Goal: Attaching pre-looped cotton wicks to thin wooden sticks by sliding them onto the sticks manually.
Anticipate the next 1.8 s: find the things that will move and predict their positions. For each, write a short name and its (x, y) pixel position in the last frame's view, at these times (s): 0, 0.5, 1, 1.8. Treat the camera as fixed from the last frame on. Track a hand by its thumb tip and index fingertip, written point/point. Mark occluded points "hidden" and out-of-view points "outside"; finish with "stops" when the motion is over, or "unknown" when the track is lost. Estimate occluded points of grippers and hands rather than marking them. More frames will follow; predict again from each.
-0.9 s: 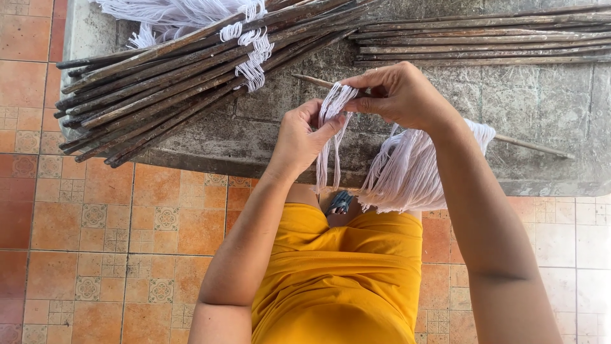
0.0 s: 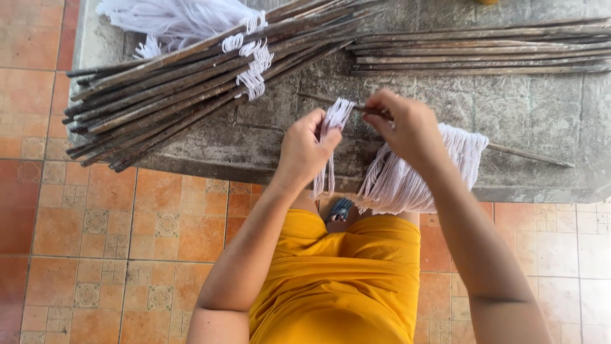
small bunch of white looped wicks: (330, 139) (372, 164) stops
thin light wooden stick: hidden hidden (490, 76) (187, 94)
left hand: (342, 136)/(336, 139) (424, 96)/(417, 89) (427, 88)/(423, 68) (276, 112)/(297, 117)
right hand: (369, 119)/(367, 106) (419, 129)/(412, 122) (427, 138)/(426, 132) (412, 138)/(410, 129)

